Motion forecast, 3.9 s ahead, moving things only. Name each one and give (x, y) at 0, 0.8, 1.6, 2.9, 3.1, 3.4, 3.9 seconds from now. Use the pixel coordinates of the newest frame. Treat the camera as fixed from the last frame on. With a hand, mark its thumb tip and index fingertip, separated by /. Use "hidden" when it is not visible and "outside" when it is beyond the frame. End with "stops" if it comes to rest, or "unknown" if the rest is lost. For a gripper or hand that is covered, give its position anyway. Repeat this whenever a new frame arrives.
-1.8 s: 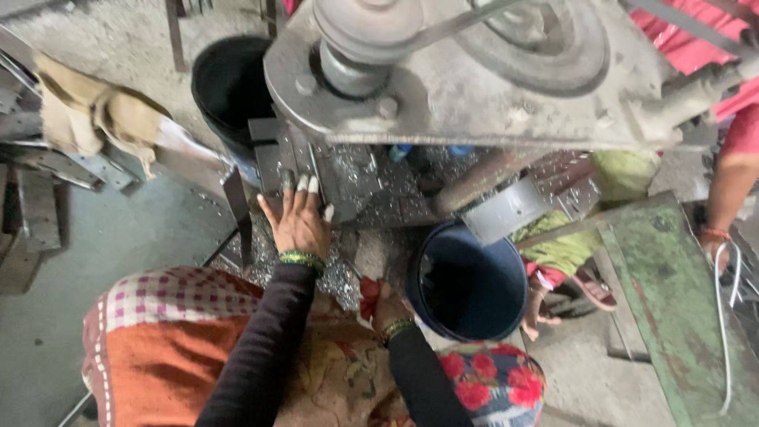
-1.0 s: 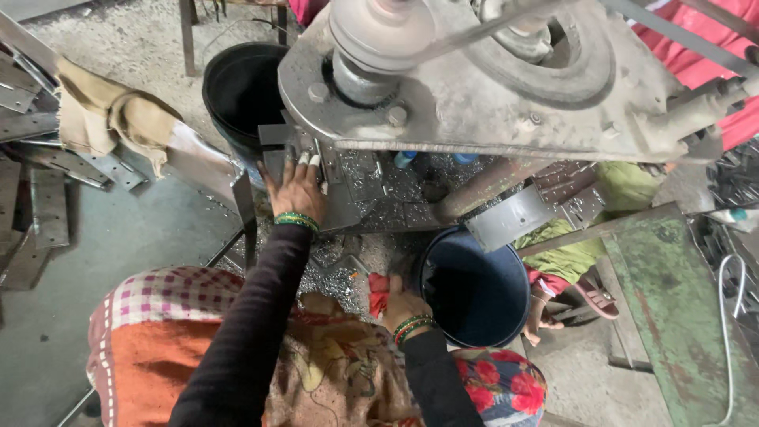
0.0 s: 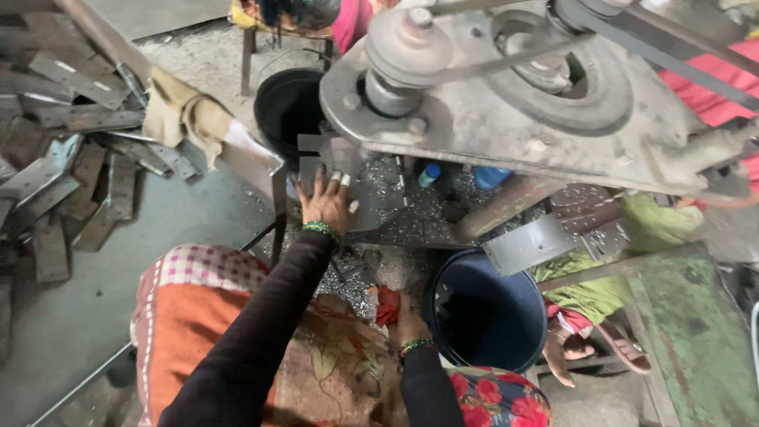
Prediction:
steel hinge: (176, 161) hidden (181, 202) (186, 197) (175, 195) (205, 217) (350, 203)
left hand: (353, 204)/(347, 179) (197, 155)/(185, 152) (167, 219)/(167, 196) (164, 213)/(165, 201) (158, 208)/(153, 190) (197, 223)/(194, 198) (354, 233)/(369, 215)

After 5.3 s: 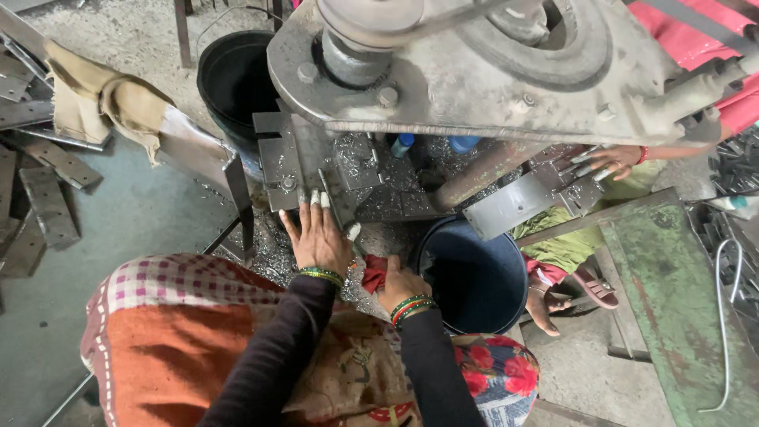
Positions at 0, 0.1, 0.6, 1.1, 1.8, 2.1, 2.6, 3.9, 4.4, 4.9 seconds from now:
steel hinge: (328, 199) (324, 191) (319, 180) (321, 180) (320, 177) (317, 174) (310, 168) (316, 147) (314, 153) (337, 216)
lever handle wrapped in red cloth: (375, 273) (373, 274) (379, 289) (378, 280) (376, 290) (380, 297) (377, 278) (376, 288) (379, 283) (373, 288)
left hand: (347, 236)/(320, 197) (343, 227)/(318, 190) (336, 214)/(318, 181) (330, 218)/(310, 183) (327, 217)/(320, 184) (324, 210)/(318, 186) (320, 215)/(314, 191) (310, 167)/(312, 139) (334, 198)/(319, 163) (326, 213)/(343, 194)
right hand: (379, 287)/(393, 262) (379, 289)/(392, 264) (379, 293)/(388, 273) (385, 296)/(395, 269) (385, 303)/(394, 272) (391, 305)/(395, 285) (387, 298)/(398, 276) (382, 299)/(391, 265) (392, 301)/(399, 268) (381, 298)/(385, 275)

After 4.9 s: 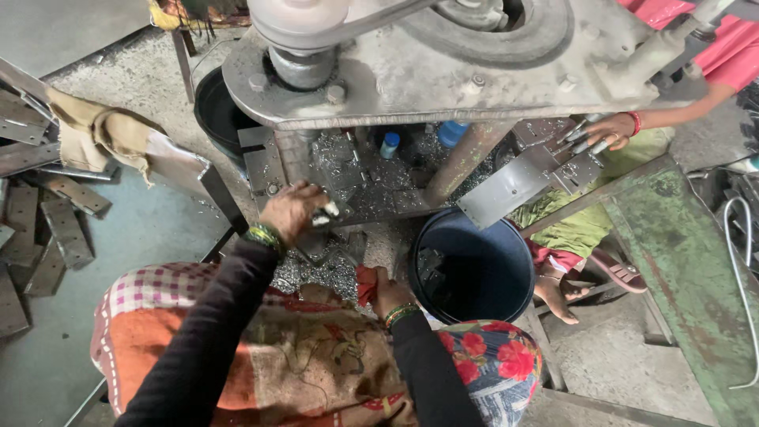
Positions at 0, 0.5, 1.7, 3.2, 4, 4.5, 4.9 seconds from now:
steel hinge: (323, 213) (324, 184) (301, 185) (294, 151) (294, 145) (297, 163) hidden
lever handle wrapped in red cloth: (368, 285) (372, 279) (366, 282) (364, 286) (371, 279) (370, 301) (366, 278)
left hand: (312, 211)/(327, 192) (349, 208)/(337, 181) (311, 217)/(299, 191) (304, 182)/(299, 158) (297, 177)/(299, 152) (306, 188)/(302, 166) (311, 178)/(300, 150)
right hand: (375, 294)/(379, 272) (374, 294)/(381, 268) (372, 295)/(385, 272) (364, 290)/(371, 274) (371, 275)/(380, 267) (368, 283)/(377, 276) (372, 299)/(382, 267)

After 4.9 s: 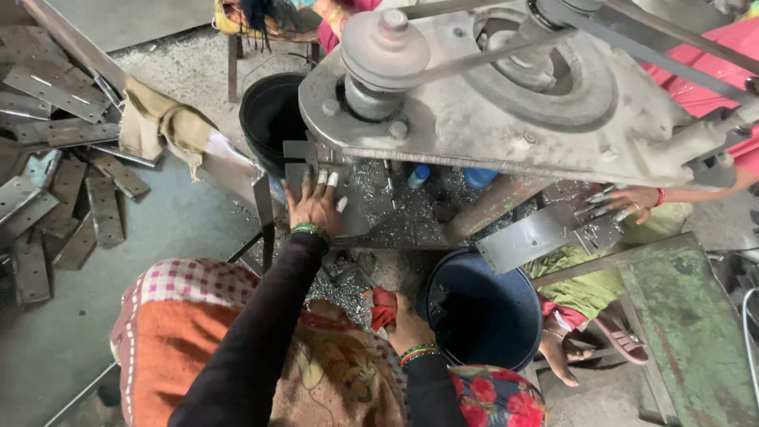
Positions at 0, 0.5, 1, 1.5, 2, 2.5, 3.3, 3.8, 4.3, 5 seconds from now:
steel hinge: (104, 212) (104, 212) (95, 207) (119, 224) (128, 242) (347, 223) (342, 208) (333, 186) (325, 171) (333, 169)
steel hinge: (76, 246) (76, 246) (76, 246) (133, 234) (122, 247) (110, 263) stops
left hand: (343, 203)/(335, 176) (217, 244)/(212, 226) (133, 226)/(115, 209) (119, 236)/(109, 228) (128, 250)/(110, 237) (339, 219)/(324, 193) (338, 241)/(335, 209) (339, 220)/(331, 194) (327, 203)/(327, 176) (330, 191)/(331, 165)
right hand: (387, 329)/(399, 297) (392, 323)/(400, 292) (387, 320)/(399, 296) (387, 322)/(396, 297) (387, 326)/(398, 300) (386, 324)/(398, 303) (380, 328)/(393, 313) (388, 323)/(400, 307) (398, 321)/(408, 304) (387, 341)/(407, 305)

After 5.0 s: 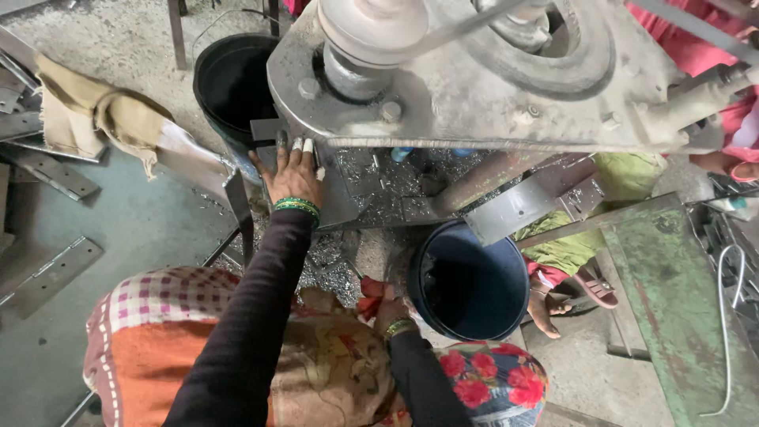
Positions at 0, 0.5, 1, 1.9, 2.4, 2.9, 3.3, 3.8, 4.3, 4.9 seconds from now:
steel hinge: (308, 147) (305, 166) (350, 220) (318, 189) (317, 184) (315, 184) (309, 163) (309, 154) (306, 144) (308, 145)
lever handle wrapped in red cloth: (371, 297) (373, 295) (370, 291) (373, 285) (374, 292) (368, 299) (371, 290) stops
left hand: (306, 171)/(304, 141) (317, 211)/(304, 172) (317, 225)/(334, 203) (318, 229)/(319, 191) (321, 228)/(313, 195) (321, 226)/(314, 197) (314, 209)/(311, 182) (314, 191)/(311, 167) (316, 174)/(309, 146) (306, 194)/(311, 180)
right hand: (378, 321)/(395, 282) (383, 314)/(394, 285) (377, 308)/(384, 280) (382, 293)/(386, 276) (378, 303)/(388, 280) (372, 315)/(384, 288) (378, 318)/(394, 276) (378, 302)/(393, 269) (386, 307)/(395, 276) (383, 306)/(393, 273)

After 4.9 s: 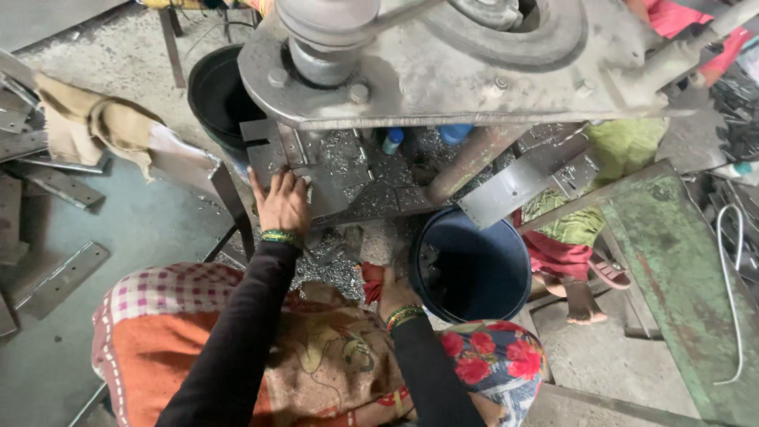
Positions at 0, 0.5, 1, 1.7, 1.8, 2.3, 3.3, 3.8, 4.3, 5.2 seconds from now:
steel hinge: (63, 280) (63, 280) (62, 280) (64, 269) (62, 261) (65, 266) (313, 201) (313, 184) (298, 171) (296, 148)
left hand: (296, 194)/(301, 180) (235, 235)/(234, 209) (76, 288)/(39, 277) (51, 271)/(30, 273) (51, 272)/(31, 274) (58, 277)/(33, 275) (315, 220)/(289, 202) (325, 223)/(308, 181) (314, 212)/(297, 179) (304, 192)/(297, 165)

